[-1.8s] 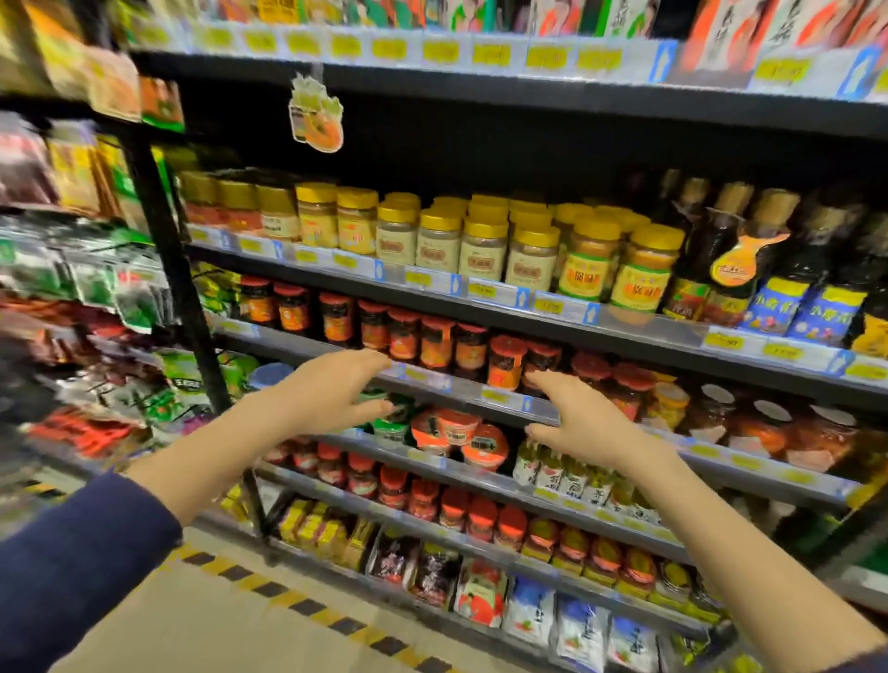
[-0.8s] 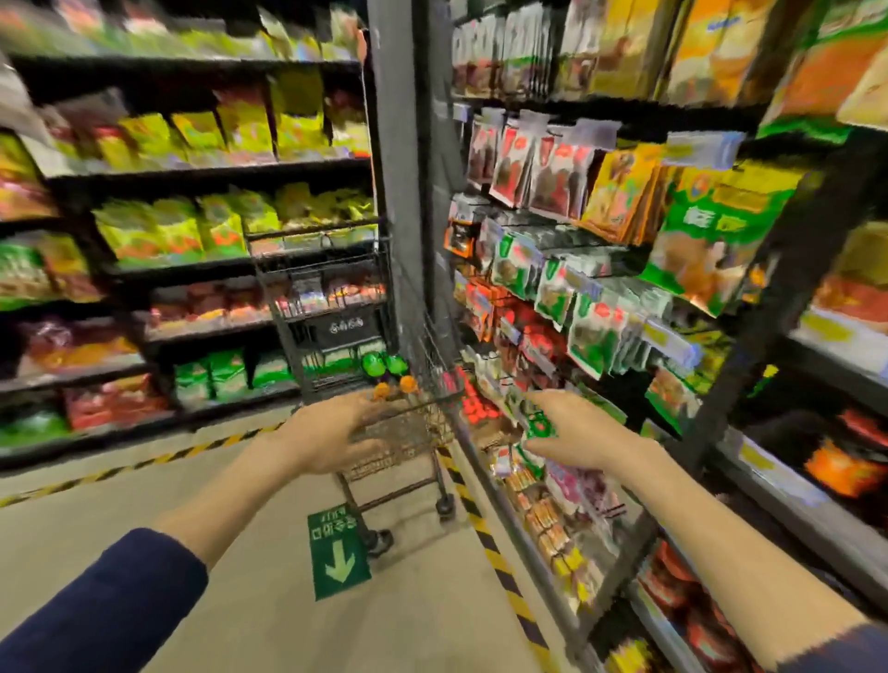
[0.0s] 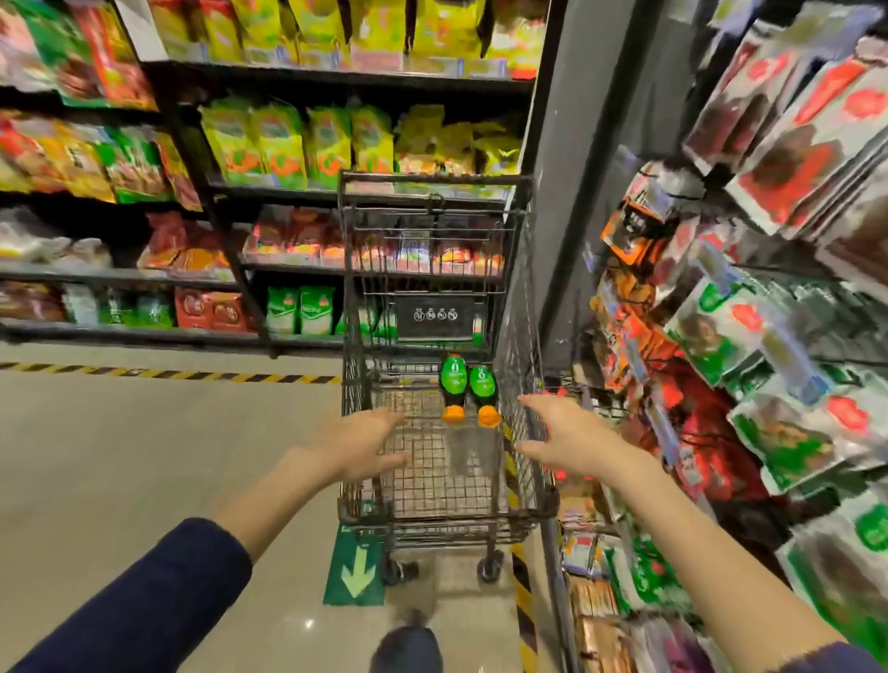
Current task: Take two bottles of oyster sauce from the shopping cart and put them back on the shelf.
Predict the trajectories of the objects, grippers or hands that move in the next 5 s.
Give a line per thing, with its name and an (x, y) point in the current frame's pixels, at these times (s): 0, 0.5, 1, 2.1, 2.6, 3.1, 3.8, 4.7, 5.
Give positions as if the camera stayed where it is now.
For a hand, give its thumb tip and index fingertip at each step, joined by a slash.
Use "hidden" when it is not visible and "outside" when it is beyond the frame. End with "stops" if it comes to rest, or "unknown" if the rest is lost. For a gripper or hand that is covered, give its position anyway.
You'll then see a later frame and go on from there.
green-label oyster sauce bottle with orange cap: (454, 384) (454, 384) (454, 384) (448, 362) (431, 314) (429, 305) (417, 252) (593, 117) outside
green-label oyster sauce bottle with orange cap: (483, 390) (483, 390) (483, 390) (483, 390) (482, 389) (478, 389) (473, 303) (799, 175) hidden
left hand: (413, 455)/(405, 410) (429, 377)/(425, 359) (463, 370)/(429, 394) (458, 377)/(445, 381) (442, 326)/(427, 331) (437, 316)/(432, 322) (423, 279)/(419, 265) (558, 210)/(583, 153) outside
right hand: (515, 443)/(517, 390) (491, 362)/(498, 337) (485, 358)/(490, 353) (481, 371)/(488, 362) (478, 400)/(491, 404) (467, 393)/(477, 403) (462, 307)/(467, 317) (666, 256)/(770, 215) unknown

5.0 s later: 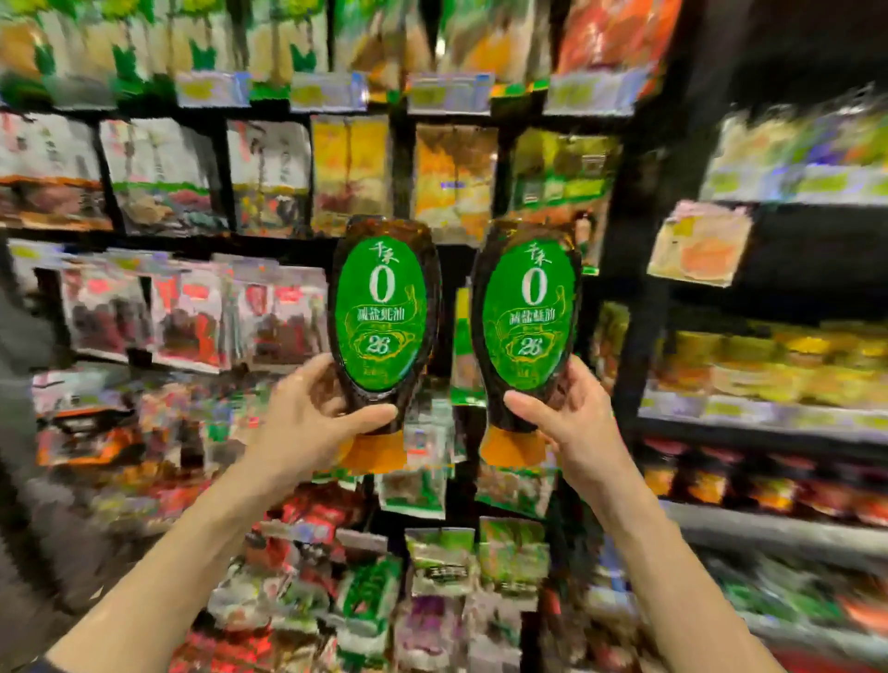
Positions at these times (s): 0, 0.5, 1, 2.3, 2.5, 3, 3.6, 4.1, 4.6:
green-label oyster sauce bottle with orange cap: (383, 334) outside outside hidden outside outside outside outside outside
green-label oyster sauce bottle with orange cap: (527, 333) outside hidden hidden hidden outside outside outside outside
left hand: (381, 415)/(369, 365) outside outside unknown
right hand: (490, 400)/(510, 355) outside unknown

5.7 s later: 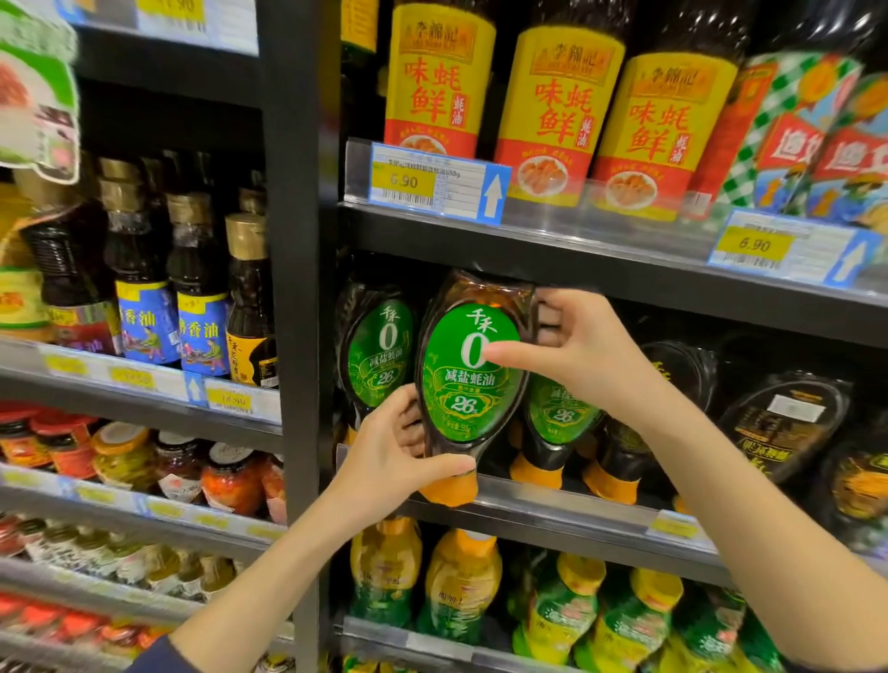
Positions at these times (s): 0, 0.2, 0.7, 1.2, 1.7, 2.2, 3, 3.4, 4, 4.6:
left hand: (472, 461)/(452, 387) (472, 455)/(450, 382) (475, 432)/(452, 367) (489, 436)/(445, 379) (473, 443)/(431, 399) (470, 434)/(430, 418) (467, 474)/(458, 414) (478, 481)/(458, 446) (492, 479)/(486, 418) (489, 480)/(483, 420)
right hand: (484, 355)/(485, 308) (481, 361)/(484, 302) (483, 343)/(488, 292) (476, 343)/(502, 298) (468, 356)/(488, 290) (477, 352)/(504, 306) (531, 477)/(585, 409) (526, 443)/(616, 382) stops

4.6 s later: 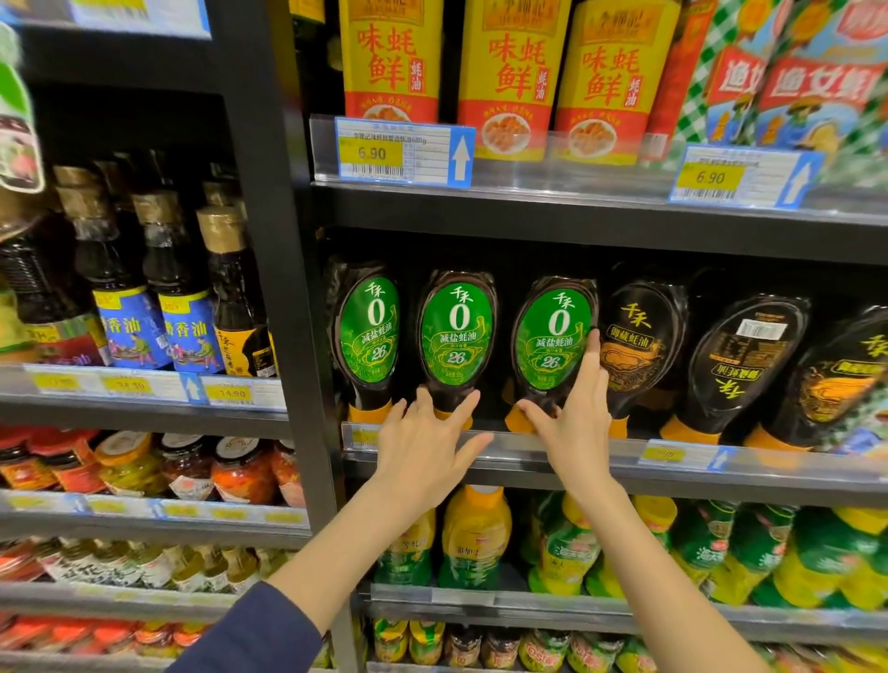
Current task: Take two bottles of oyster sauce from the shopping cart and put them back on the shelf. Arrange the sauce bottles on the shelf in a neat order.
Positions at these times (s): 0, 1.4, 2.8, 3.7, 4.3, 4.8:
green-label oyster sauce bottle with orange cap: (552, 348) (423, 434) hidden hidden hidden hidden
left hand: (489, 434)/(477, 381) outside outside outside outside outside
right hand: (522, 399)/(594, 330) (16, 650)/(83, 519) outside outside outside outside

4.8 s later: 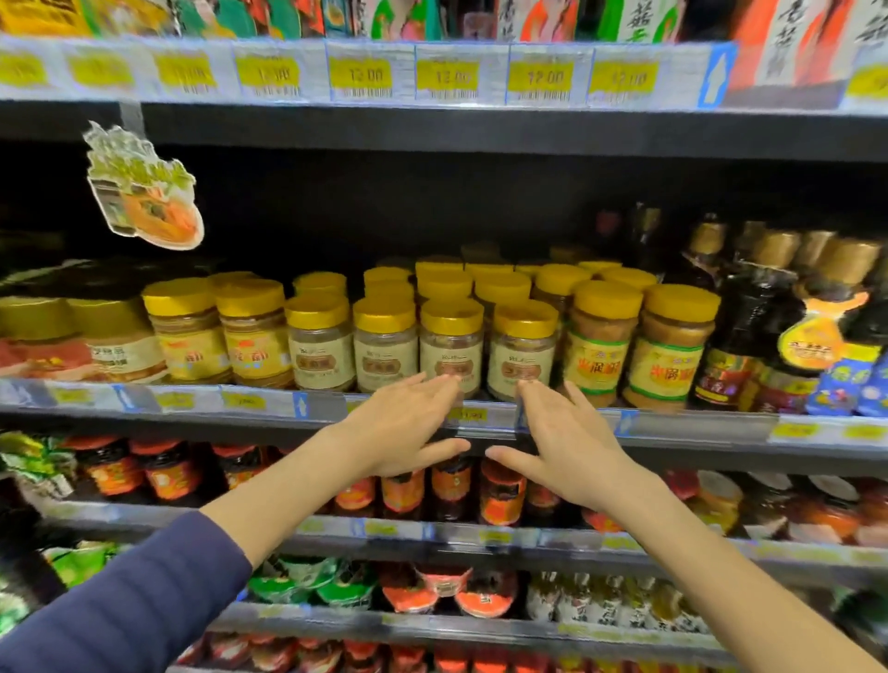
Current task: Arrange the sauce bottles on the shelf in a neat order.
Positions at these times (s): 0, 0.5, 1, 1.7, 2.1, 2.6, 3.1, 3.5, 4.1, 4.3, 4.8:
left hand: (474, 436)/(464, 383) (480, 436)/(463, 386) (470, 429)/(454, 379) (311, 431)/(319, 364) (311, 432)/(317, 377) (313, 428)/(316, 379) (177, 419)/(198, 366) (168, 422)/(181, 383) (122, 420)/(162, 363) (31, 425)/(80, 376) (13, 419)/(45, 363)
right hand: (483, 446)/(511, 379) (482, 442)/(527, 402) (485, 441)/(512, 386) (326, 435)/(357, 368) (325, 428)/(368, 368) (331, 418)/(375, 383) (200, 425)/(239, 370) (185, 415)/(238, 391) (135, 409)/(206, 398) (60, 423)/(120, 378) (27, 423)/(74, 361)

